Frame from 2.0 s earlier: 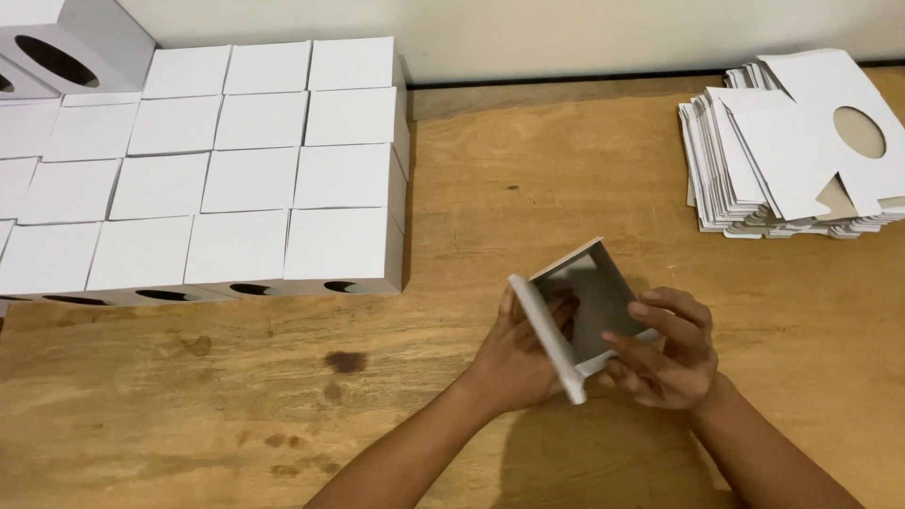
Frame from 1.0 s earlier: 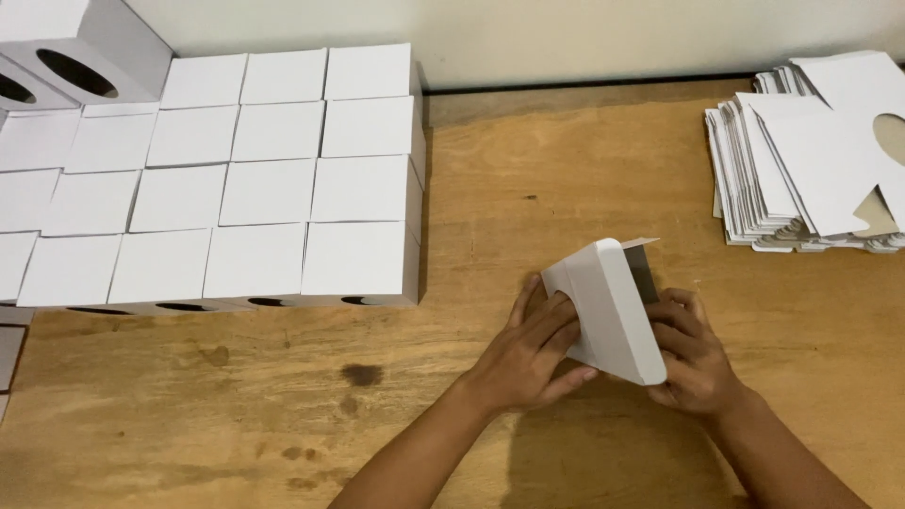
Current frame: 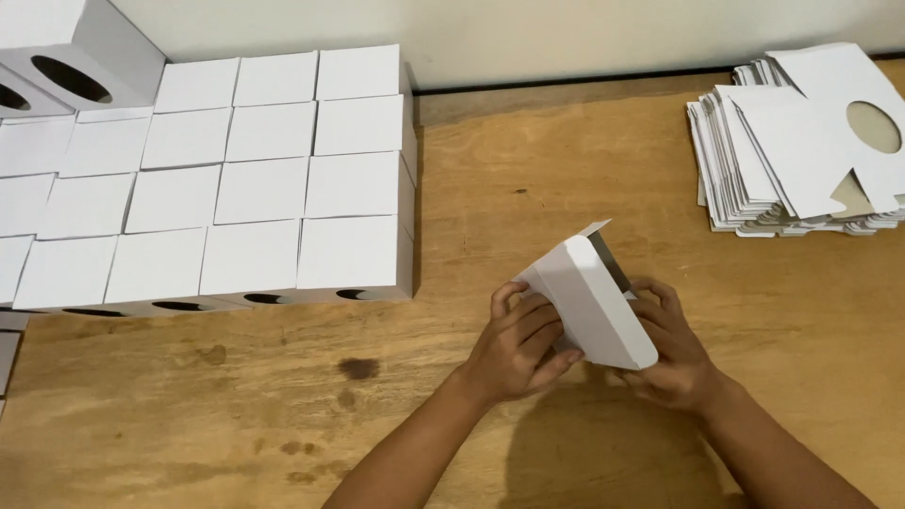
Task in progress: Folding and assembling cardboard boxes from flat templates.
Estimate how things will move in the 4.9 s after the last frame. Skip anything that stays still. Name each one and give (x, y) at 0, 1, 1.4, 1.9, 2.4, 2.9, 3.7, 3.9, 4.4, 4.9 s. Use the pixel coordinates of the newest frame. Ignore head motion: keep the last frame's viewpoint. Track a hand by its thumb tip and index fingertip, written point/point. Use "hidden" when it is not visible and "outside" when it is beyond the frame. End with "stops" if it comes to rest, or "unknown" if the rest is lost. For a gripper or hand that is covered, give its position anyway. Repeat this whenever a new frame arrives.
white cardboard box with oval window: (583, 300) (580, 285) (588, 284) (584, 286) (604, 305) (598, 354) (575, 318) (586, 297) (577, 290) (576, 285)
left hand: (583, 352)/(559, 336) (579, 347)/(562, 328) (582, 355)/(567, 321) (583, 359)/(569, 324) (572, 368)/(564, 317) (575, 368)/(572, 327) (502, 326)/(503, 290) (590, 399)/(577, 365) (587, 364)/(573, 367) (577, 351)/(571, 352)
right hand: (605, 371)/(602, 334) (623, 314)/(630, 317) (623, 330)/(631, 328) (632, 329)/(659, 317) (633, 385)/(640, 328) (643, 390)/(622, 326) (617, 364)/(612, 357) (613, 355)/(613, 353) (654, 317)/(620, 328) (665, 310)/(612, 322)

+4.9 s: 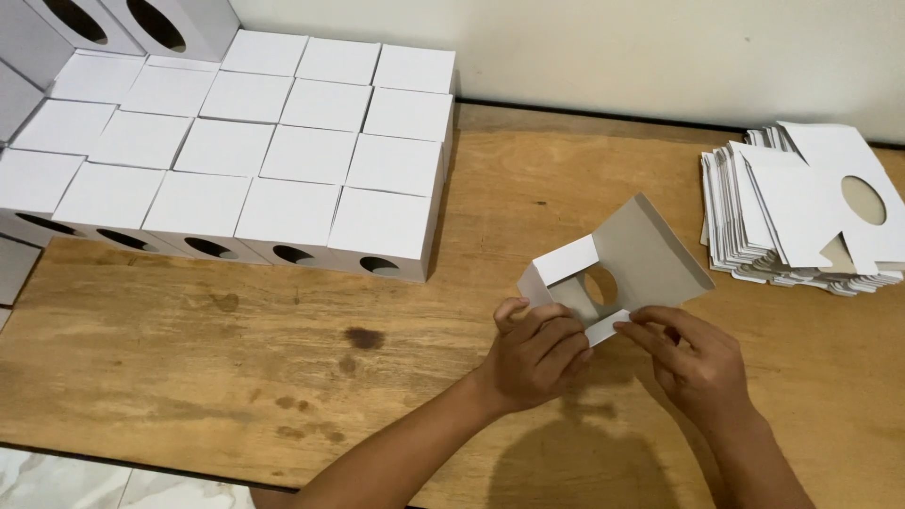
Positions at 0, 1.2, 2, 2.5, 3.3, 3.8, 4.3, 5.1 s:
white cardboard box with oval window: (591, 286) (587, 300) (574, 289) (579, 296) (585, 326) (586, 316) (592, 324) (600, 327)
left hand: (586, 341)/(579, 344) (593, 362)/(589, 347) (589, 355)/(588, 327) (552, 327)/(547, 293) (563, 382)/(534, 302) (572, 351)/(570, 313) (583, 366)/(584, 306) (586, 374)/(563, 289)
right hand: (666, 324)/(618, 326) (630, 351)/(628, 352) (605, 355)/(627, 310) (615, 352)/(642, 308) (623, 367)/(612, 338) (602, 355)/(597, 333) (605, 362)/(600, 333) (610, 366)/(615, 318)

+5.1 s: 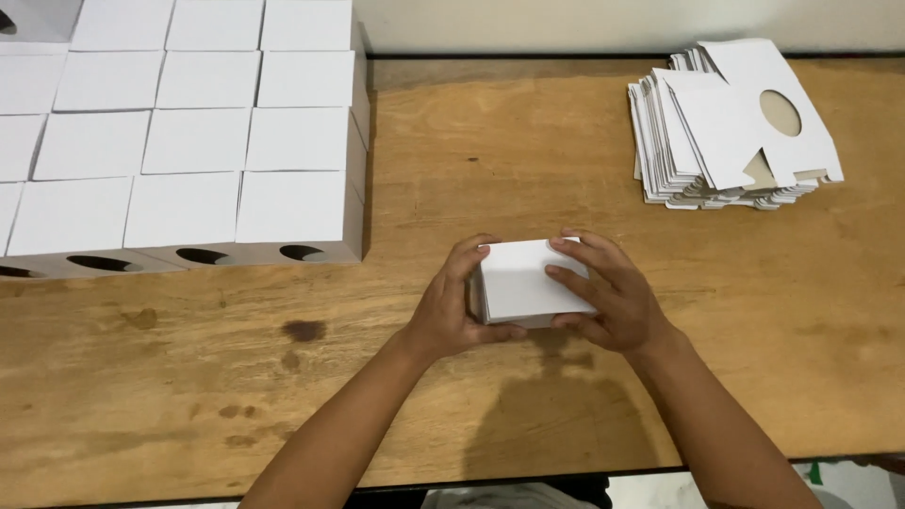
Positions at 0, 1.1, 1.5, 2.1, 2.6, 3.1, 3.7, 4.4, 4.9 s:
white cardboard box with oval window: (533, 283) (569, 308) (576, 317) (572, 315) (551, 286) (545, 276) (542, 286) (545, 275) (545, 260)
left hand: (526, 332)/(491, 250) (558, 358)/(530, 323) (560, 365)/(559, 320) (559, 364)/(537, 322) (546, 346)/(532, 282) (542, 318)/(509, 269) (537, 320)/(507, 267) (507, 307)/(513, 255) (520, 290)/(504, 240)
right hand: (548, 321)/(547, 271) (617, 346)/(608, 267) (633, 340)/(615, 276) (621, 344)/(611, 284) (575, 325)/(569, 307) (569, 319)/(558, 304) (567, 336)/(546, 310) (561, 305)/(554, 299) (571, 315)/(584, 262)

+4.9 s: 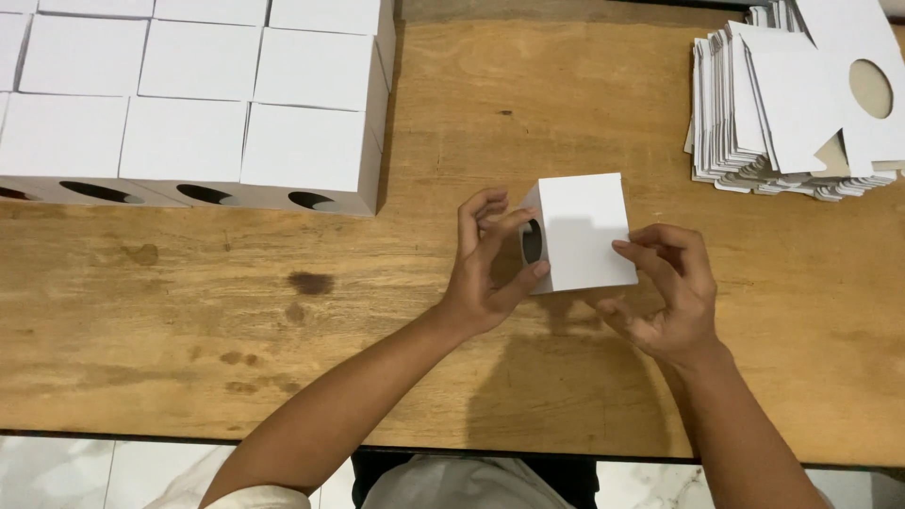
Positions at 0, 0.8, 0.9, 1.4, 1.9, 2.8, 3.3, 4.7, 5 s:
white cardboard box with oval window: (577, 235) (559, 230) (551, 227) (544, 228) (539, 233) (149, 115) (109, 75) outside outside
left hand: (546, 264)/(535, 208) (543, 264)/(523, 212) (534, 261)/(519, 207) (529, 263)/(515, 208) (524, 265)/(516, 215) (219, 137)/(131, 70) (210, 123)/(70, 38) (219, 86)/(171, 34) (219, 87)/(184, 41)
right hand: (597, 297)/(619, 241) (594, 274)/(610, 223) (582, 287)/(610, 231) (572, 282)/(604, 226) (565, 282)/(603, 219) (282, 145)/(271, 44) (248, 105)/(209, 5) (195, 2)/outside outside

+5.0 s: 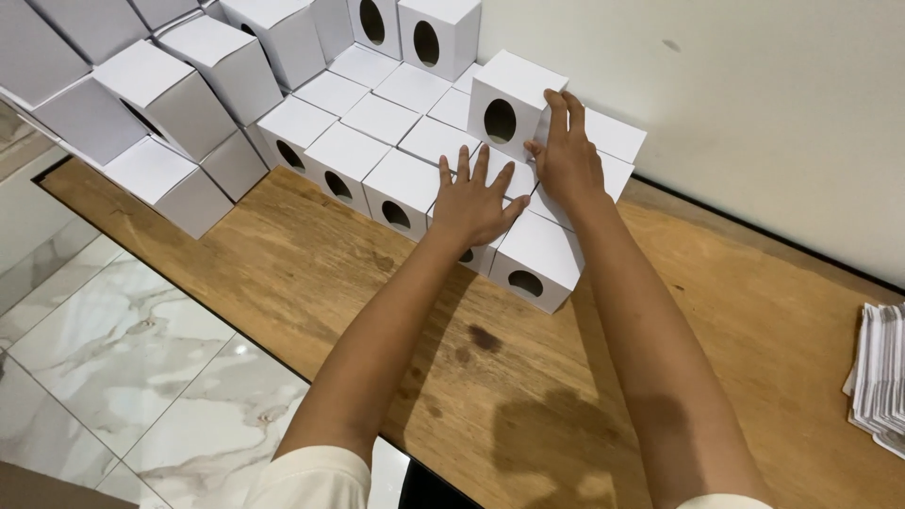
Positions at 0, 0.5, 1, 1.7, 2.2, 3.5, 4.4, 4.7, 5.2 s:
white cardboard box with oval window: (516, 103) (509, 93) (507, 91) (525, 64) (503, 54) (502, 62) stops
left hand: (529, 196)/(510, 163) (538, 207)/(511, 163) (532, 201)/(509, 165) (497, 244)/(486, 224) (500, 235)/(485, 220) (506, 241)/(495, 224) (758, 489)/(784, 467) outside/(842, 472) (809, 508)/(832, 466)
right hand: (535, 140)/(547, 97) (526, 129)/(541, 86) (515, 124)/(533, 82) (528, 97)/(552, 59) (508, 80)/(522, 44) (554, 177)/(572, 122) outside outside outside

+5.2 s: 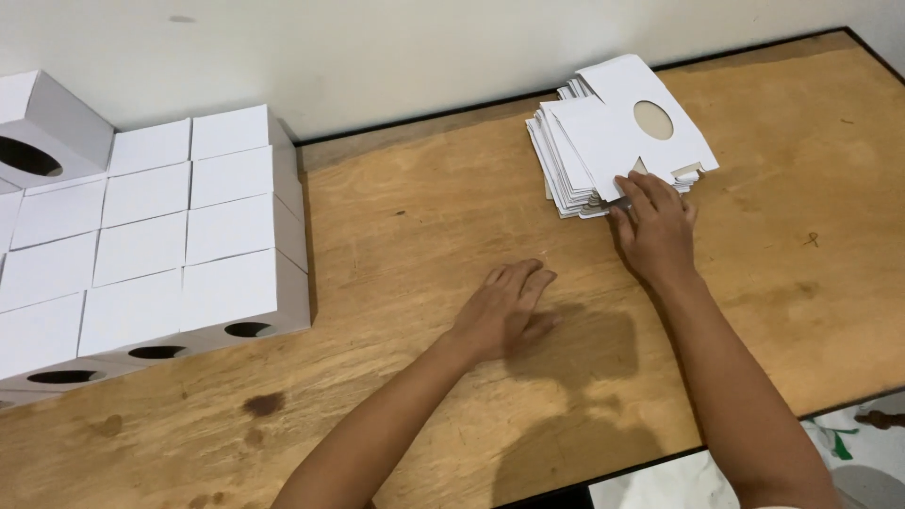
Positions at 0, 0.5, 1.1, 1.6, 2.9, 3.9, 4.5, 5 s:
flat white box template with oval cutout: (632, 123) (628, 126) (584, 132) (440, 197) (445, 260) (461, 266) (457, 272) (453, 272)
left hand: (554, 322)/(550, 278) (558, 324)/(550, 278) (541, 303)/(540, 264) (467, 236)/(461, 223) (442, 238)/(483, 222) (440, 231)/(420, 203) (481, 268)/(486, 245) (503, 299)/(490, 247)
right hand: (616, 209)/(617, 182) (641, 198)/(623, 185) (658, 206)/(646, 206) (515, 288)/(503, 264) (505, 338)/(491, 252) (485, 323)/(475, 273) (502, 285)/(487, 268) (504, 299)/(491, 269)

